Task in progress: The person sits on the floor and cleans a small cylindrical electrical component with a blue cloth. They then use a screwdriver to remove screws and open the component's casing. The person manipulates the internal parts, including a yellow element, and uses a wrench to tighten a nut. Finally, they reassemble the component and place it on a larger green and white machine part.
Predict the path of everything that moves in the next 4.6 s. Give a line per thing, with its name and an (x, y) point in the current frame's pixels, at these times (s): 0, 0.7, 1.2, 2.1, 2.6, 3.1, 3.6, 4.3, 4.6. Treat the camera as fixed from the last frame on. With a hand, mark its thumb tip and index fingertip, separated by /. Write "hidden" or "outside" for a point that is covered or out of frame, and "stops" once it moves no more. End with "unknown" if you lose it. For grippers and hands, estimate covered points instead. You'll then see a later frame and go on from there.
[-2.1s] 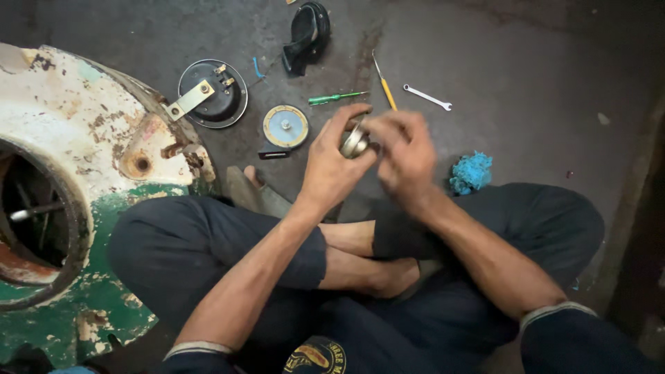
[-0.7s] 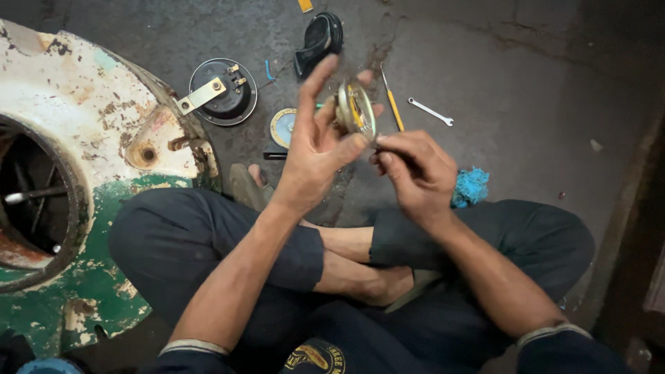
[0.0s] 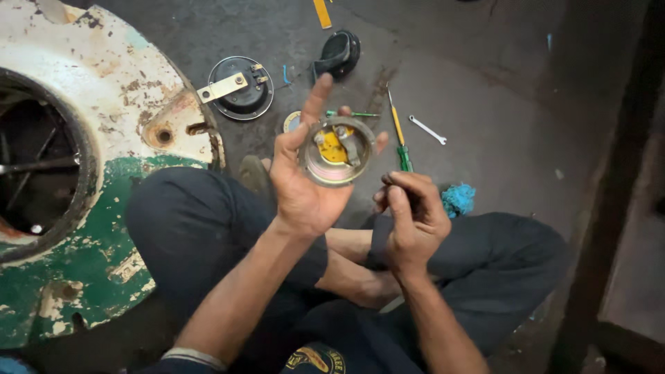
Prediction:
round metal horn housing with yellow insert: (337, 151) (332, 159) (331, 161) (335, 168) (334, 166) (333, 159) (332, 153) (334, 154) (334, 164)
left hand: (301, 124)/(325, 79) (304, 125)/(339, 122) (312, 130)/(340, 128) (317, 136)/(346, 131) (318, 134)/(345, 130) (313, 134)/(343, 129) (314, 132)/(341, 128) stops
right hand: (397, 190)/(395, 179) (365, 182)/(358, 167) (375, 191)/(357, 179) (365, 201)/(355, 186) (365, 193)/(359, 179) (364, 191)/(356, 176) (370, 200)/(362, 185) (366, 197)/(359, 181) (365, 198)/(356, 182)

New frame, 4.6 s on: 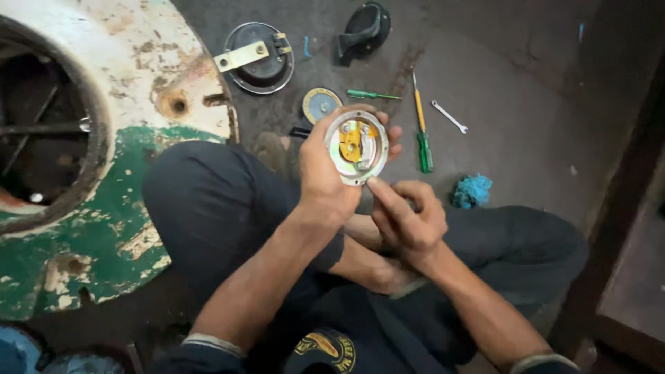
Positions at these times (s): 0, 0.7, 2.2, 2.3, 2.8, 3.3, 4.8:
round metal horn housing with yellow insert: (356, 146) (365, 146) (350, 144) (335, 142) (254, 229) (245, 219) (232, 219)
left hand: (333, 106)/(366, 104) (338, 107)/(372, 104) (308, 121)/(336, 108) (296, 137)/(305, 106) (291, 268)/(223, 167) (289, 240)/(217, 177) (274, 226)/(203, 183)
right hand: (384, 186)/(381, 168) (374, 196)/(371, 180) (393, 188)/(380, 178) (384, 180)/(365, 174) (273, 179)/(270, 185) (270, 185)/(274, 185) (256, 180)/(262, 181)

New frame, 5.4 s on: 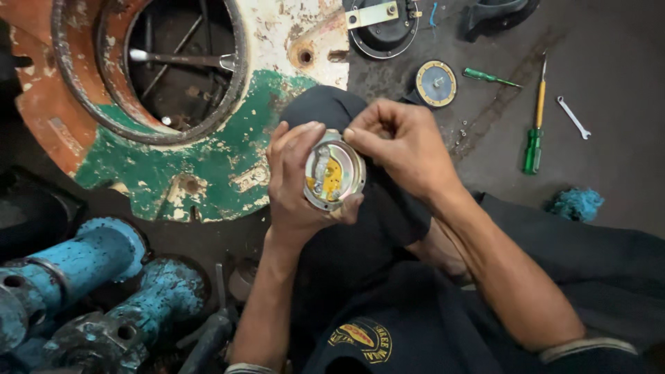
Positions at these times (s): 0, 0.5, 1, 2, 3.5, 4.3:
left hand: (368, 191)/(316, 130) (367, 189)/(318, 130) (365, 187)/(315, 133) (366, 183)/(317, 142) (366, 178)/(316, 146) (361, 170)/(310, 142)
right hand: (355, 142)/(360, 143) (358, 146)/(364, 149) (360, 150)/(364, 155) (360, 172)/(361, 178) (358, 160)/(364, 171) (359, 167)/(363, 176)

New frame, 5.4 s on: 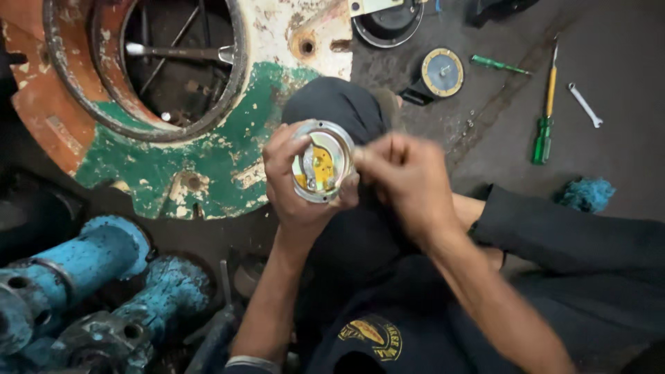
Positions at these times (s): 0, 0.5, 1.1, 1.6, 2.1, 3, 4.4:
round metal horn housing with yellow insert: (322, 161) (320, 157) (323, 155) (335, 160) (341, 163) (339, 154) (334, 156)
left hand: (361, 169)/(303, 135) (357, 170)/(297, 136) (362, 213)/(264, 119) (365, 177)/(306, 119) (368, 166)/(314, 132) (348, 142)/(318, 126) (361, 160)/(311, 133)
right hand: (357, 152)/(363, 161) (353, 155)/(357, 166) (354, 137)/(358, 147) (361, 147)/(366, 152) (365, 148)/(368, 155) (366, 134)/(372, 141) (366, 132)/(372, 143)

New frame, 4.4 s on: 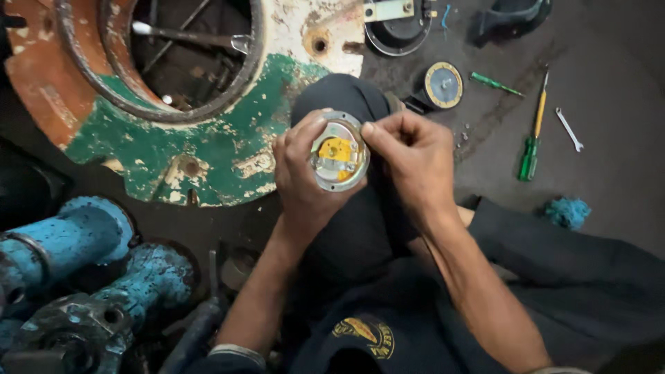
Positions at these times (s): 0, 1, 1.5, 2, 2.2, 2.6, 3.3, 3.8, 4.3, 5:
round metal horn housing with yellow insert: (339, 152) (337, 154) (338, 155) (335, 155) (334, 152) (337, 153) (384, 125) outside outside (660, 105)
small silver wrench: (568, 129) (568, 129) (568, 129) (568, 129) (568, 129) (568, 129) (568, 129) (568, 129) (658, 140) (612, 162)
left hand: (363, 159)/(320, 125) (362, 159)/(318, 130) (363, 160)/(319, 130) (364, 160)/(317, 129) (362, 159)/(318, 130) (366, 162)/(319, 132) (414, 177)/(329, 64) outside outside (615, 33)/outside
right hand: (370, 132)/(374, 143) (370, 141)/(376, 154) (363, 128)/(370, 141) (367, 139)/(373, 149) (365, 136)/(371, 147) (368, 140)/(374, 151) (537, 204)/(531, 210) (569, 179)/(567, 176) (579, 170)/(582, 169) (573, 178)/(589, 170)

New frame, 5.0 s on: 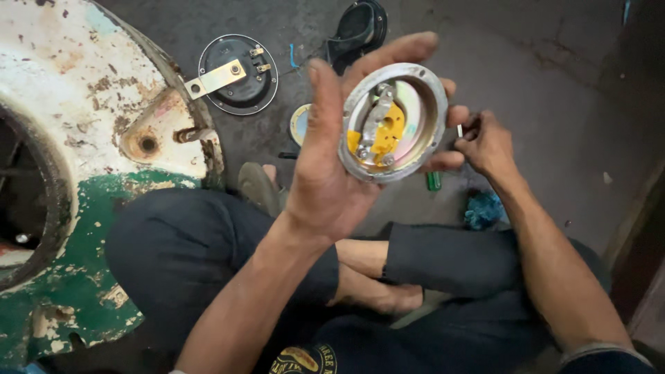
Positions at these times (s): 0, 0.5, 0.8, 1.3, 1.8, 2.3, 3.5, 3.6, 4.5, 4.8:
round metal horn housing with yellow insert: (393, 123) (398, 133) (395, 132) (402, 163) (377, 171) (398, 189) (396, 153) (396, 154) (406, 177) (397, 183)
small silver wrench: (459, 131) (484, 108) (450, 186) (360, 296) (318, 318) (350, 328) hidden outside (385, 308) (381, 294)
left hand: (310, 77)/(410, 69) (331, 79)/(426, 96) (337, 84)/(416, 88) (349, 130)/(428, 109) (333, 149)/(403, 119) (367, 142)/(438, 145) (358, 85)/(420, 101) (358, 83)/(421, 97) (352, 113)/(425, 126) (340, 130)/(411, 131)
right hand: (460, 140)/(471, 126) (491, 112)/(496, 109) (482, 181)/(464, 175) (434, 231)/(424, 223) (395, 227)/(381, 246) (393, 227)/(412, 244) (584, 170)/(542, 158) (468, 207)/(424, 207) (397, 237)/(377, 255) (391, 246)/(370, 273)

